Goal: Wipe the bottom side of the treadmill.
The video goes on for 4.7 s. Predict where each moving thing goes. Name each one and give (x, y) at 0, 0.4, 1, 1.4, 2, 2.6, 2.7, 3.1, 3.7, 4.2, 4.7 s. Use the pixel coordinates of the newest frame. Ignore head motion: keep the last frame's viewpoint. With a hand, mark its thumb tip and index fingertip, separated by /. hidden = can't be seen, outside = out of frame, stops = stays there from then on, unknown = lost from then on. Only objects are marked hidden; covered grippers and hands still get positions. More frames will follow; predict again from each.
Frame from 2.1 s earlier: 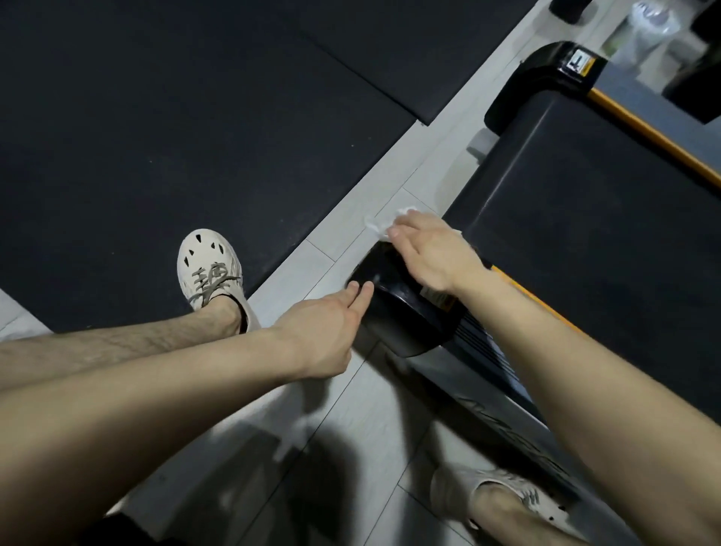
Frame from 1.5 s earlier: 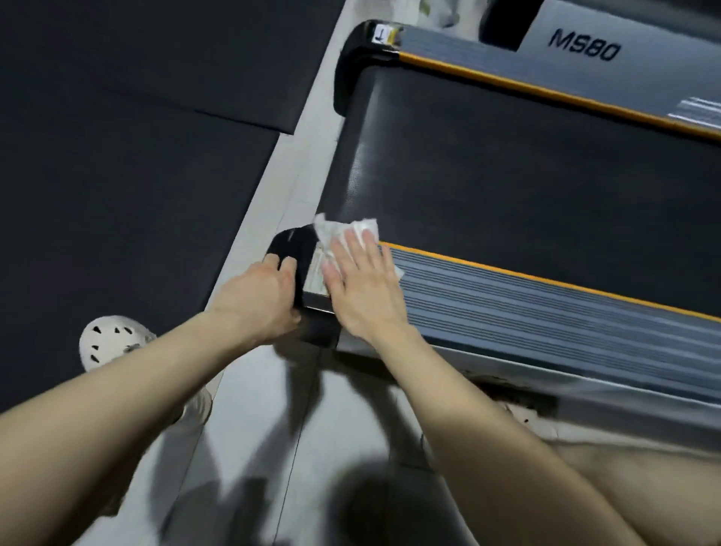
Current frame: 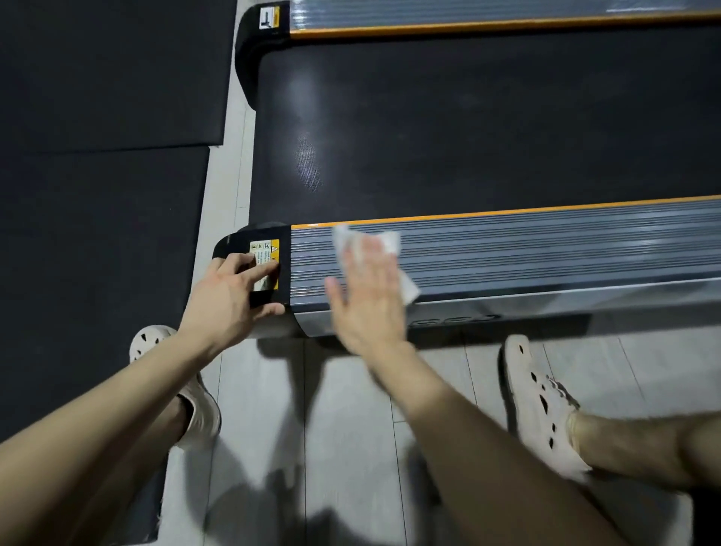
white cleaning wipe: (377, 253) (543, 256) (480, 218) (598, 215) (677, 222) (669, 207) (577, 211) outside outside outside outside
left hand: (290, 307)/(277, 259) (311, 311)/(289, 267) (299, 316)/(330, 249) (300, 315)/(333, 247) (412, 326)/(410, 245) (525, 300)/(512, 199) (524, 299)/(510, 201) (570, 308)/(537, 211) (573, 311)/(541, 213) (578, 309)/(542, 225) (577, 306)/(536, 222)
right hand: (349, 272)/(374, 240) (497, 257)/(523, 244) (454, 229)/(479, 207) (550, 213)/(566, 200) (623, 219)/(644, 210) (625, 211)/(645, 199) (554, 229)/(568, 204) (714, 227)/outside (717, 218)/outside (713, 211)/(720, 201) outside

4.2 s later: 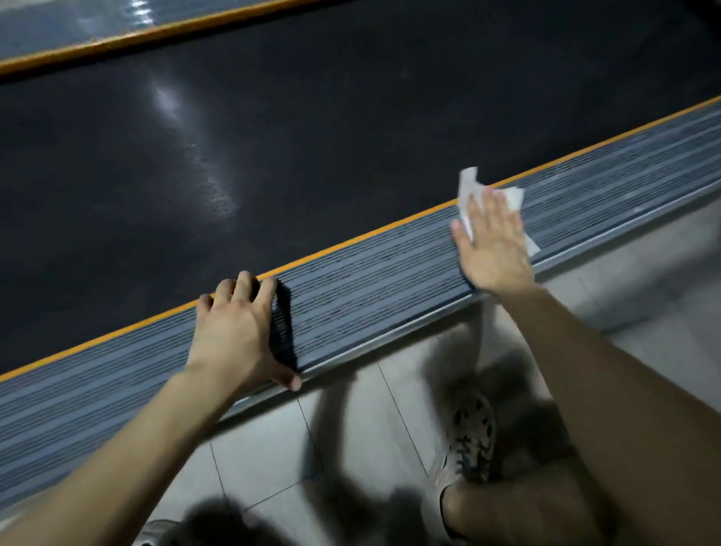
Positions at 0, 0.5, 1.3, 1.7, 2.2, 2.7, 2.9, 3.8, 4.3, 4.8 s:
white cleaning wipe: (491, 203) (525, 197) (414, 272) (564, 187) (661, 164) (622, 159) (570, 189) (596, 157) (695, 133) outside
left hand: (306, 399)/(272, 290) (307, 394)/(267, 286) (375, 348)/(355, 258) (388, 350)/(354, 262) (543, 270)/(502, 172) (532, 274)/(490, 177) (531, 273)/(488, 176) (539, 268)/(496, 172) (578, 212)/(504, 174) (602, 185)/(568, 157)
right hand: (444, 224)/(464, 199) (469, 209)/(505, 190) (402, 319)/(393, 271) (527, 218)/(534, 180) (633, 166)/(632, 155) (608, 166)/(606, 148) (560, 220)/(540, 187) (571, 182)/(577, 154) (658, 150)/(662, 132) (694, 141)/(706, 128)

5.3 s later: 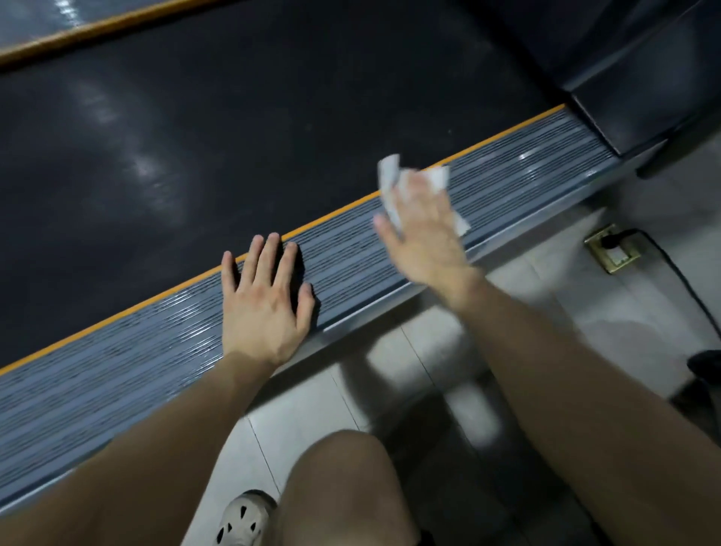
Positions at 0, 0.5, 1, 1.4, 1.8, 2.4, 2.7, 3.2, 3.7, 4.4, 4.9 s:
white cleaning wipe: (416, 191) (411, 190) (454, 170) (471, 166) (476, 160) (593, 133) (562, 155) (592, 173) (540, 208) (585, 258) (586, 258)
left hand: (304, 280)/(287, 243) (421, 265)/(364, 203) (435, 253)/(378, 213) (477, 240)/(439, 176) (478, 236)/(439, 178) (478, 234)/(440, 176) (473, 225)/(440, 176) (464, 220)/(446, 175) (457, 221)/(440, 178) (509, 203)/(506, 171) (586, 186)/(589, 152)
right hand: (382, 209)/(404, 174) (412, 214)/(405, 184) (444, 201)/(429, 167) (477, 184)/(466, 161) (474, 182)/(463, 150) (577, 137)/(575, 129) (547, 177)/(541, 153) (561, 184)/(583, 178) (513, 226)/(536, 210) (569, 270)/(592, 263) (589, 265)/(594, 266)

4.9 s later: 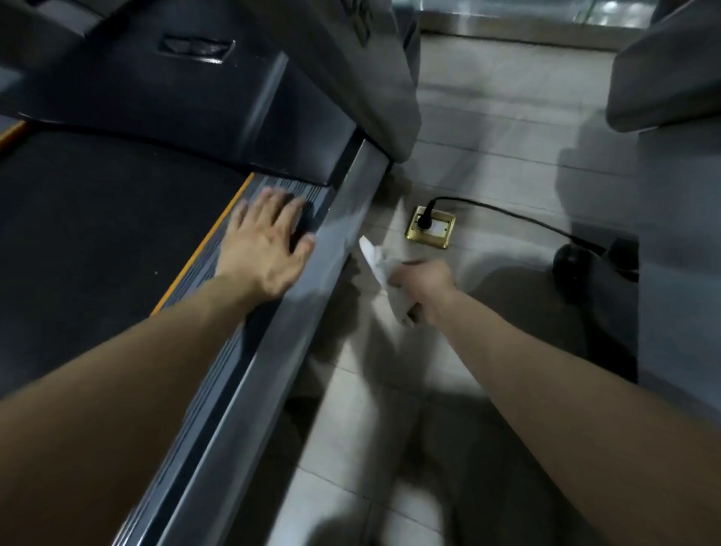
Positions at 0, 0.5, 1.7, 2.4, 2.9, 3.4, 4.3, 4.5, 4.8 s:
white cleaning wipe: (385, 276) (372, 184) (381, 174) (361, 174) (360, 214) (349, 251) (308, 296) (333, 216) (284, 355)
left hand: (307, 234)/(296, 199) (294, 225)/(302, 199) (293, 226)/(301, 200) (291, 224)/(301, 199) (291, 224)/(301, 200) (293, 223)/(302, 198) (293, 222)/(305, 198) (288, 222)/(305, 196) (245, 307)/(260, 274)
right hand: (392, 281)/(397, 277) (380, 195)/(384, 184) (372, 163)/(375, 168) (359, 184)/(363, 168) (347, 230)/(356, 220) (342, 265)/(343, 255) (298, 327)/(297, 287) (338, 261)/(332, 226) (291, 373)/(282, 347)

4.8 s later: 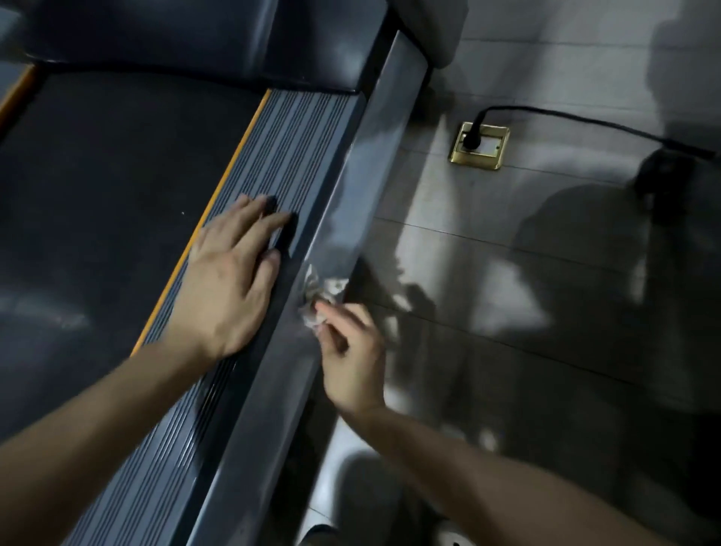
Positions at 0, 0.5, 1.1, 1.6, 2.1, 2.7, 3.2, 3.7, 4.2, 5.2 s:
white cleaning wipe: (321, 296) (312, 326) (339, 337) (308, 329) (324, 376) (233, 471) (276, 474) (271, 450) (296, 418) outside
left hand: (273, 246)/(286, 208) (264, 302)/(277, 251) (260, 305)/(274, 258) (205, 428)/(218, 370) (199, 423)/(219, 370) (178, 482)/(189, 417) outside/(165, 465) outside/(164, 466) outside/(125, 533) outside/(125, 527)
right hand: (331, 315)/(318, 288) (328, 345)/(311, 328) (346, 353)/(333, 346) (318, 351)/(303, 340) (335, 390)/(315, 385) (259, 477)/(232, 460) (298, 475)/(282, 477) (294, 435)/(281, 442) (300, 432)/(294, 419) outside

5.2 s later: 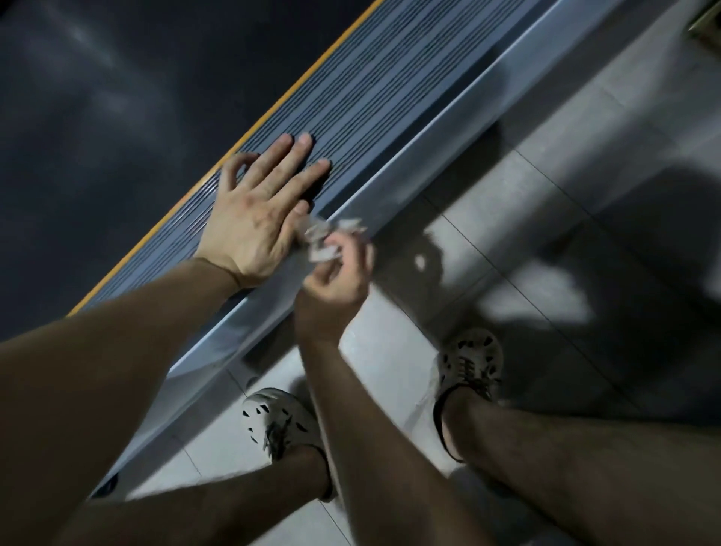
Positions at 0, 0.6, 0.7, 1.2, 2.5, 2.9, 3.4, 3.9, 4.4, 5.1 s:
white cleaning wipe: (328, 236) (304, 258) (366, 205) (360, 234) (286, 311) (242, 375) (91, 395) (138, 417) (161, 452) (295, 355)
left hand: (303, 200)/(319, 155) (189, 345)/(205, 250) (189, 343)/(204, 246) (190, 345)/(202, 244) (167, 366)/(146, 301) (149, 456)/(156, 404) (124, 480)/(156, 428) (113, 430)/(101, 426) (138, 453)/(94, 411) (133, 435)/(87, 344)
right hand: (342, 257)/(337, 231) (314, 287)/(302, 266) (372, 238)/(365, 215) (362, 261)/(353, 241) (300, 301)/(301, 281) (234, 369)/(232, 327) (43, 413)/(59, 369) (146, 384)/(93, 383) (162, 440)/(135, 406) (308, 362)/(308, 333)

